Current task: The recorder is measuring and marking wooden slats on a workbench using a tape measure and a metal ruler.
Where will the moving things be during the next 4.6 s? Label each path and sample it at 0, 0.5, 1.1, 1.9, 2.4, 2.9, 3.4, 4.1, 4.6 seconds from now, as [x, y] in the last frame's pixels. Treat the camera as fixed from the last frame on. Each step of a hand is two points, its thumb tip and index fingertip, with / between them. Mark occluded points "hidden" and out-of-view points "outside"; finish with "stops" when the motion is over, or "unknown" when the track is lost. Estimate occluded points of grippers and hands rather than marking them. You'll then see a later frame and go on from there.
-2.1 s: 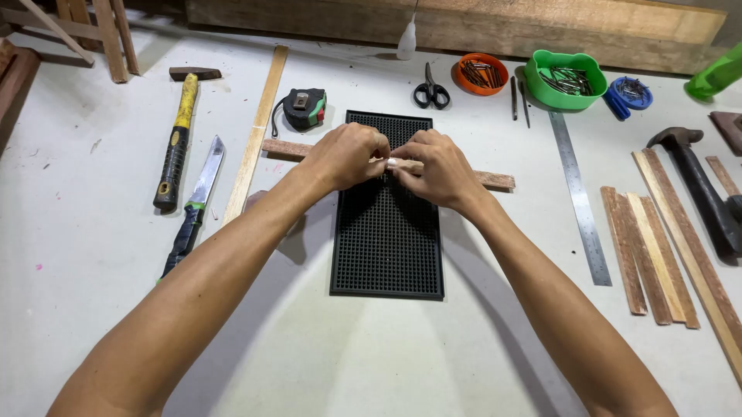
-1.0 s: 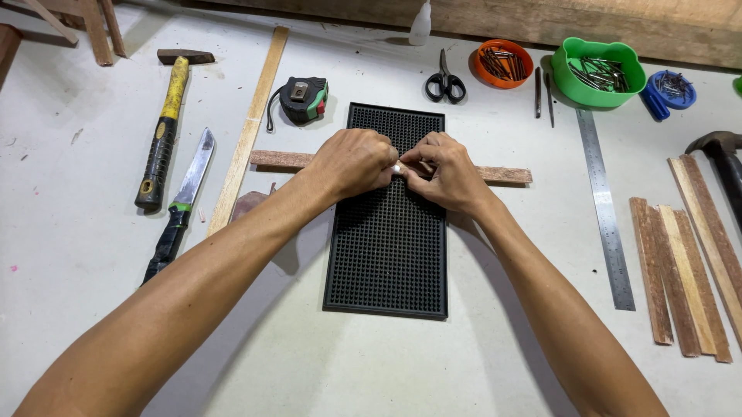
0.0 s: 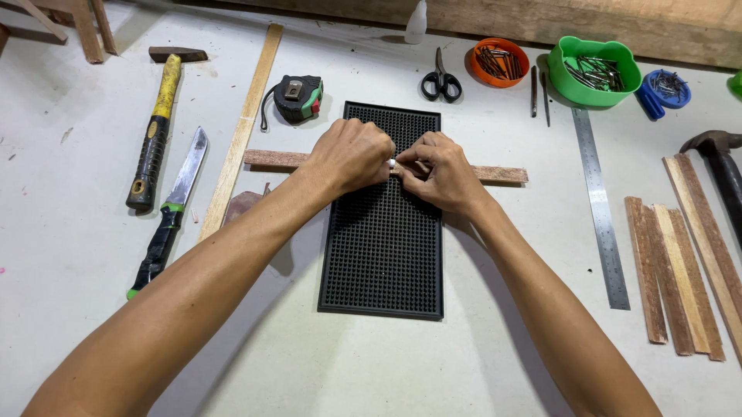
small white chalk piece: [392, 163] [404, 168] [517, 228] [516, 238] stops
reddish-brown wooden slat: [388, 167] [396, 174] [394, 172] [394, 172] [384, 163] [389, 158] [406, 139] [214, 145] [177, 123]
left hand: [375, 156]/[376, 161] [403, 178]/[395, 173] [523, 240]/[522, 236] [447, 213]/[458, 182] [353, 163]/[347, 165] [357, 160]/[352, 162] [369, 162]/[362, 162] [176, 199]/[174, 189] [171, 138]/[135, 165]
right hand: [400, 173]/[401, 163] [425, 186]/[422, 169] [531, 243]/[537, 242] [512, 215]/[514, 198] [414, 172]/[411, 156] [417, 168]/[417, 160] [444, 145]/[443, 135] [237, 140]/[237, 132] [229, 103]/[189, 83]

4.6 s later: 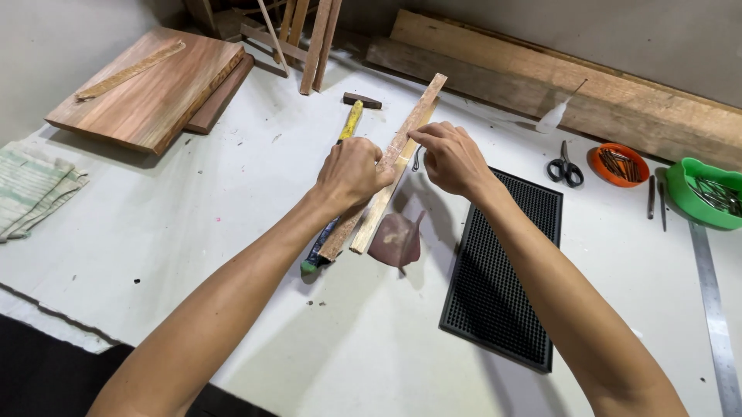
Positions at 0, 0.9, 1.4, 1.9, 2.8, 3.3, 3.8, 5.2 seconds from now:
left hand: [394, 169]/[367, 181] [391, 168]/[377, 169] [395, 175]/[381, 170] [395, 175]/[387, 153] [459, 202]/[455, 188] [647, 299]/[661, 273] outside outside
right hand: [433, 154]/[411, 134] [401, 158]/[405, 138] [398, 159]/[406, 140] [401, 158]/[403, 139] [518, 215]/[527, 191] [722, 339]/[739, 315] outside outside

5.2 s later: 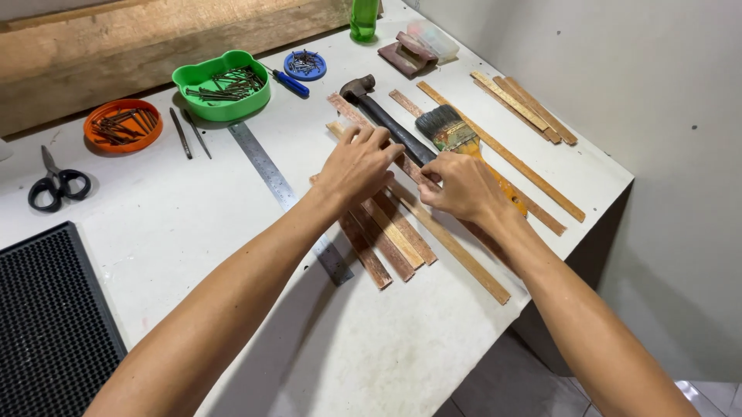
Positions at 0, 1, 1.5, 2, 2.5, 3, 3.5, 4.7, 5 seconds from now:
wooden slat with brown and pale faces: [415, 171] [165, 240] outside outside [20, 302] [20, 315] [37, 315] [28, 319] [28, 321]
left hand: [391, 181]/[400, 146] [122, 276]/[112, 264] outside outside outside outside outside outside outside
right hand: [425, 187]/[425, 174] [173, 273]/[170, 261] outside outside outside outside [14, 341]/[0, 329] outside outside

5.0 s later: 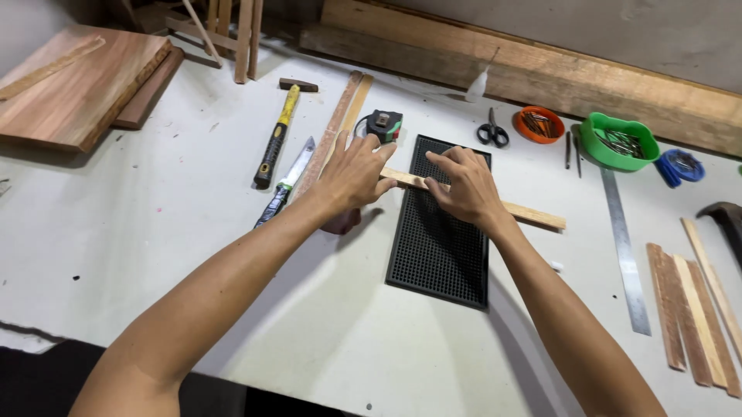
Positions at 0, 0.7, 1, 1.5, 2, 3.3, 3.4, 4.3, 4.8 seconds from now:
black and green tape measure: [384, 126] [380, 123] [380, 123] [385, 120] [419, 136] [549, 202] [546, 205] [477, 193] [478, 194]
left hand: [392, 186]/[391, 143] [381, 130]/[370, 87] [382, 134]/[375, 95] [390, 136]/[382, 97] [429, 162]/[424, 117] [588, 220]/[570, 202] [584, 222]/[569, 209] [503, 200]/[483, 203] [503, 200]/[482, 205]
right hand: [427, 182]/[430, 154] [396, 115]/[391, 91] [395, 114]/[391, 105] [403, 115]/[398, 99] [445, 137]/[442, 120] [581, 212]/[579, 201] [578, 213]/[580, 204] [564, 220]/[563, 216] [564, 217]/[558, 218]

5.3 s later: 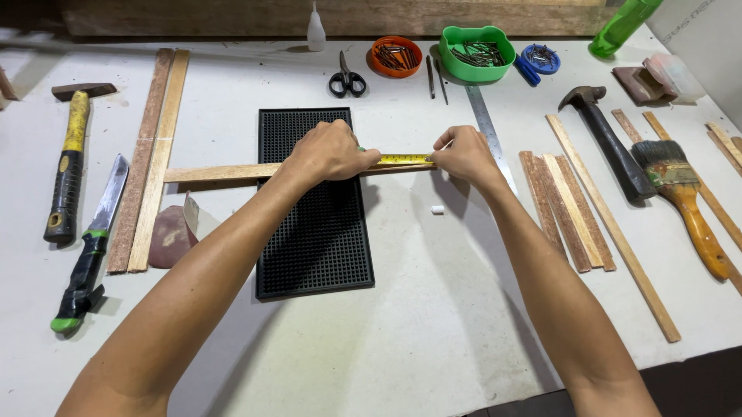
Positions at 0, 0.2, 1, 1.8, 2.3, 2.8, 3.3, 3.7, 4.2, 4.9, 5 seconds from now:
black and green tape measure: [357, 152] [357, 151] [358, 150] [289, 150] [251, 160] [250, 164] [246, 174] [239, 187] [245, 170] stops
left hand: [371, 161]/[347, 174] [371, 159]/[344, 173] [369, 152]/[344, 166] [306, 156]/[290, 165] [269, 167]/[256, 178] [256, 173]/[263, 168] [265, 180]/[257, 173] [267, 179]/[256, 187] [274, 161]/[267, 168] stops
right hand: [441, 161]/[440, 155] [411, 160]/[405, 159] [378, 171]/[383, 169] [376, 160]/[381, 163] [347, 164]/[354, 164] [353, 155]/[357, 157] [387, 154]/[390, 155] [335, 178]/[334, 158] [345, 170]/[338, 147] [340, 174]/[330, 157] [343, 171]/[334, 154]

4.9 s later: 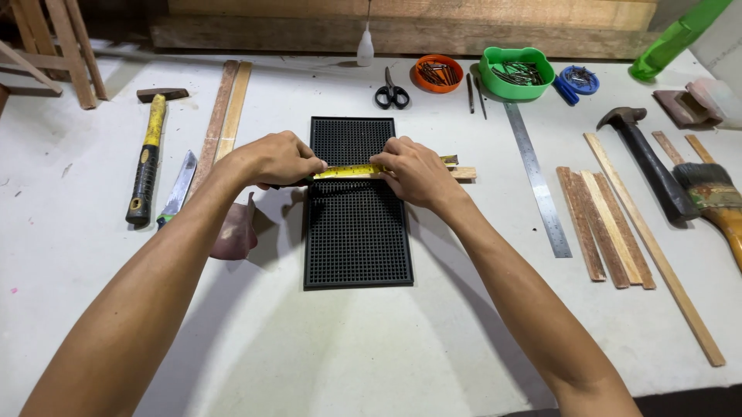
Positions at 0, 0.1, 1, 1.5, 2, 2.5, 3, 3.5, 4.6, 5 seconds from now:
black and green tape measure: [297, 176] [299, 175] [314, 173] [313, 171] [312, 171] [311, 172] [311, 166] [309, 166] [317, 159] [317, 159]
left hand: [321, 168]/[316, 171] [325, 165]/[319, 168] [342, 166]/[338, 168] [342, 169]/[331, 167] [341, 163]/[330, 165] [340, 163]/[328, 165] [338, 161]/[319, 150] [339, 151]/[317, 149] [466, 191]/[465, 172] [480, 214]/[467, 206]
right hand: [384, 177]/[375, 161] [387, 174]/[379, 158] [382, 178]/[380, 165] [382, 178]/[382, 170] [383, 170]/[371, 157] [370, 177]/[369, 168] [371, 174]/[369, 166] [366, 178]/[369, 165] [481, 198]/[479, 176] [492, 219]/[492, 209]

